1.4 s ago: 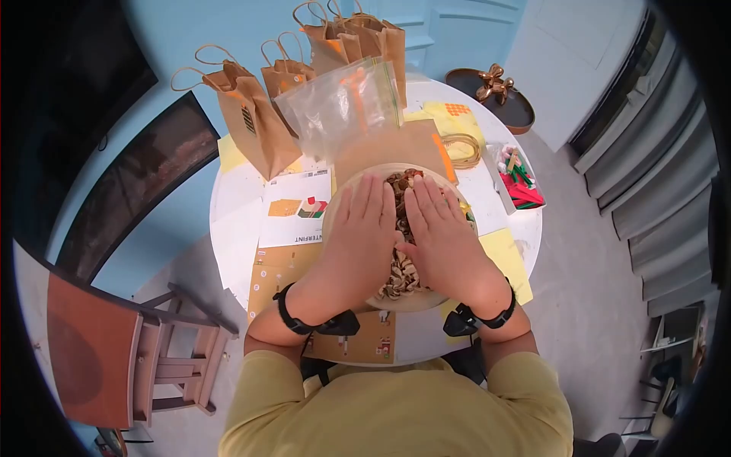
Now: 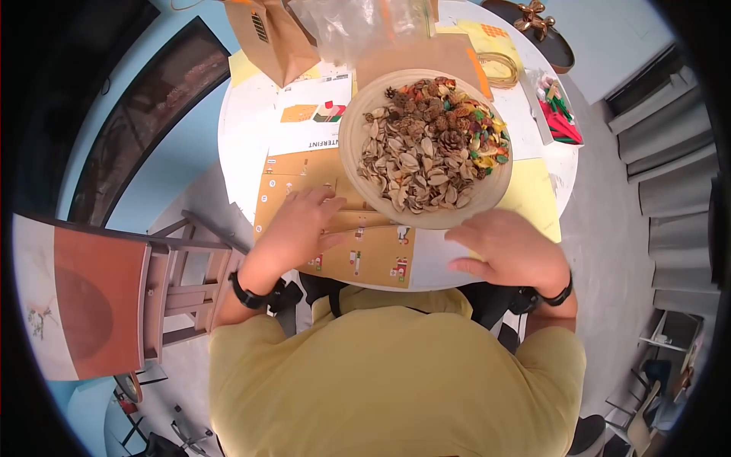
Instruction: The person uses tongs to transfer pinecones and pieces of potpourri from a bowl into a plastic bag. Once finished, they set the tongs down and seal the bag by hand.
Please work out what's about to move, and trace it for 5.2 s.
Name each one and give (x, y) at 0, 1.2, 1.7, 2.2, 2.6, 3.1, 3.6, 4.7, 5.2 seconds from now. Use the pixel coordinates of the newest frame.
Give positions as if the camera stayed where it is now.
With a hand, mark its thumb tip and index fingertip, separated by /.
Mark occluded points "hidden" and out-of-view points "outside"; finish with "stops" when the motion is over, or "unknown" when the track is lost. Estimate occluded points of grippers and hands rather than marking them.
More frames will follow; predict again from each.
metal tongs: hidden (533, 168) (533, 116) (527, 128) (520, 127) (520, 128) (521, 128) (527, 122) (583, 169)
left hand: (341, 234)/(341, 207) (451, 260)/(477, 221) (367, 99)/(365, 91) (342, 98)/(347, 101) unknown
right hand: (458, 260)/(462, 238) (531, 201)/(539, 187) (531, 136)/(525, 143) (527, 144)/(533, 142) (522, 148)/(532, 142) (522, 147)/(531, 143) (524, 144)/(527, 144) (529, 140)/(531, 140) (594, 158)/(600, 157)

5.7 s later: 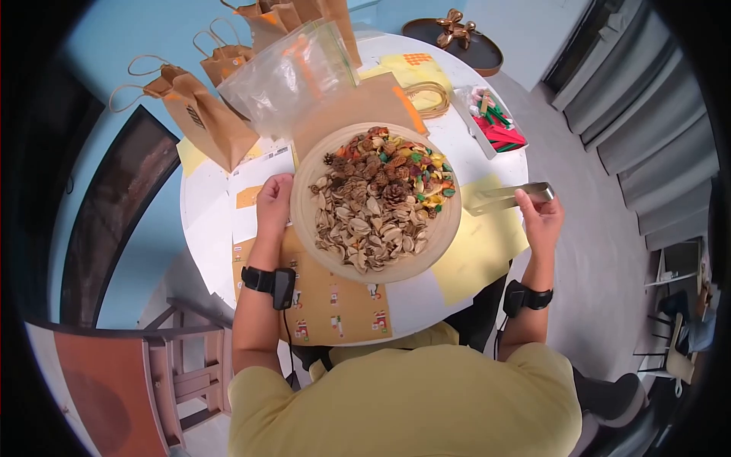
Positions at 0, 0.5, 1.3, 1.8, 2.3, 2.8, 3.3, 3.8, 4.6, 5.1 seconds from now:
metal tongs: (511, 198) (493, 182) (484, 189) stops
clear zip bag with green and yellow seal: (288, 80) (288, 80) (288, 80) (286, 81) (214, 136) (256, 283) (248, 282) (239, 283) (281, 286) (292, 287)
left hand: (288, 178)/(295, 178) (287, 176)/(294, 179) (288, 177)/(294, 178) (273, 103)/(270, 111) (158, 195)/(158, 193) (207, 270)/(186, 267) (298, 298)/(272, 288) (268, 276)/(260, 273) (298, 301)/(295, 299) (264, 314)/(258, 312)
right hand: (520, 192)/(526, 190) (511, 194)/(512, 192) (466, 216)/(475, 229) (468, 216)/(475, 230) (466, 218)/(474, 230) (467, 218)/(474, 230) (466, 217)/(474, 230) (466, 217)/(473, 229) (381, 299)/(362, 288) (365, 308)/(347, 304)

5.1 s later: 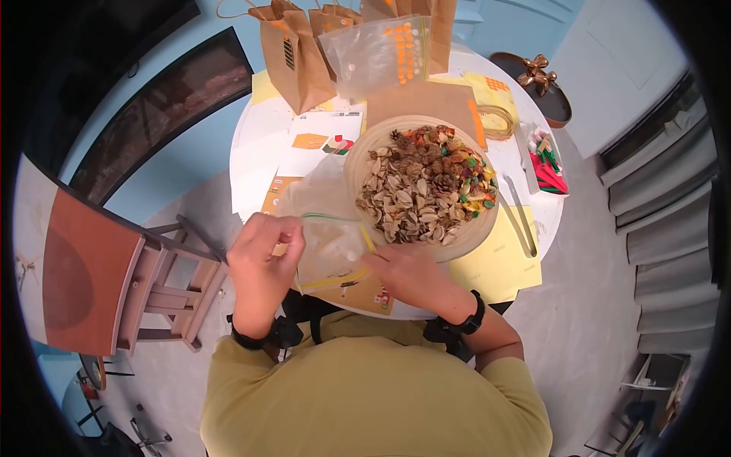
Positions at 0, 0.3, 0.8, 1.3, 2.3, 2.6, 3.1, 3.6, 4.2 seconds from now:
metal tongs: (520, 217) (520, 217) (520, 217) (519, 216) (550, 201) (537, 218) (541, 231) (518, 222) (483, 228)
clear zip bag with green and yellow seal: (323, 226) (323, 215) (367, 145) (423, 111) stops
left hand: (295, 231)/(292, 224) (277, 231)/(271, 221) (333, 110)/(331, 97) (415, 82)/(415, 67) (393, 109)/(382, 99) (392, 104)/(385, 99) (382, 106)/(377, 103) (383, 98)/(380, 96) (383, 99)/(380, 97)
right hand: (382, 272)/(368, 262) (383, 265)/(375, 254) (410, 235)/(411, 200) (526, 238)/(548, 220) (565, 199)/(573, 194) (550, 204)/(560, 201) (522, 226)/(530, 220) (482, 212)/(499, 190) (445, 213)/(462, 188)

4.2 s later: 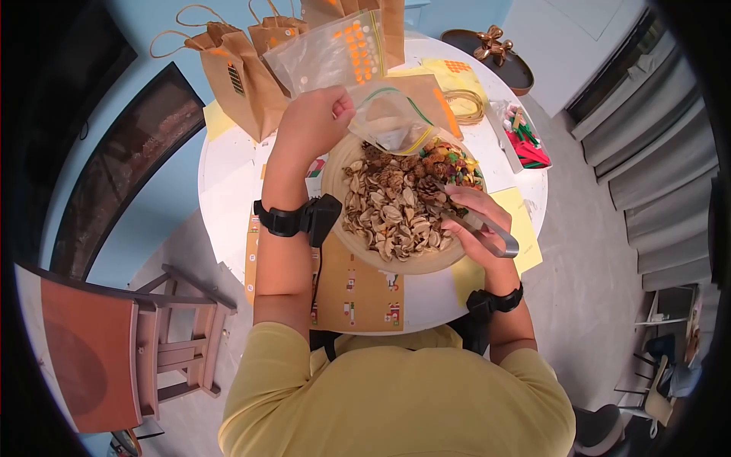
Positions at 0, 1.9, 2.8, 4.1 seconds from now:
metal tongs: (477, 225) (445, 124) (463, 120) (470, 119)
right hand: (441, 224)/(454, 196) (436, 156)/(432, 138) (450, 154)/(445, 131) (460, 143)/(460, 129)

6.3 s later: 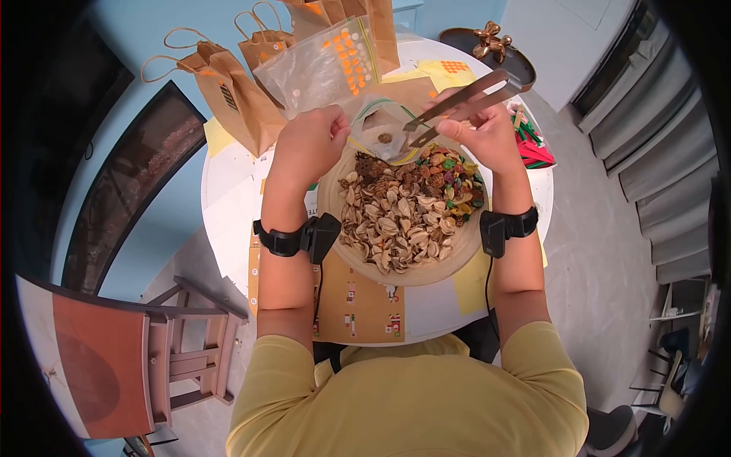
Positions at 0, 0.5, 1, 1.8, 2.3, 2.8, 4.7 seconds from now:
metal tongs: (463, 109) (392, 149) (444, 116) (438, 124) (476, 110) (459, 124) (463, 115)
right hand: (438, 124)/(439, 110) (385, 186)/(386, 171) (415, 151)/(414, 141) (428, 157)/(425, 141) (454, 133)/(453, 103) (450, 150)/(448, 133) (444, 138)/(443, 100)

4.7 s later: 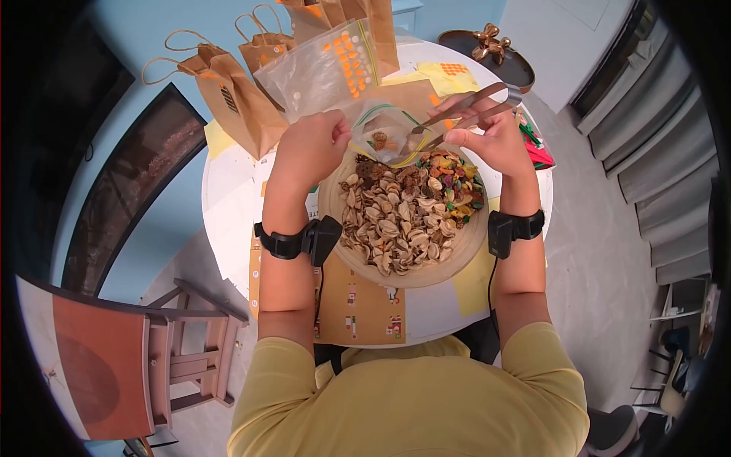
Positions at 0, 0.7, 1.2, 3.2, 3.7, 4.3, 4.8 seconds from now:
metal tongs: (463, 118) (491, 103) (506, 144) (491, 133) (494, 118) (519, 154) (522, 139)
yellow potpourri petal: hidden hidden hidden (428, 154) (378, 155) (379, 154) hidden
right hand: (444, 140)/(443, 103) (469, 119)/(467, 94) (490, 148)/(494, 135) (479, 132)/(482, 124) (482, 122)/(488, 109) (512, 147)/(515, 144) (518, 132)/(520, 126)

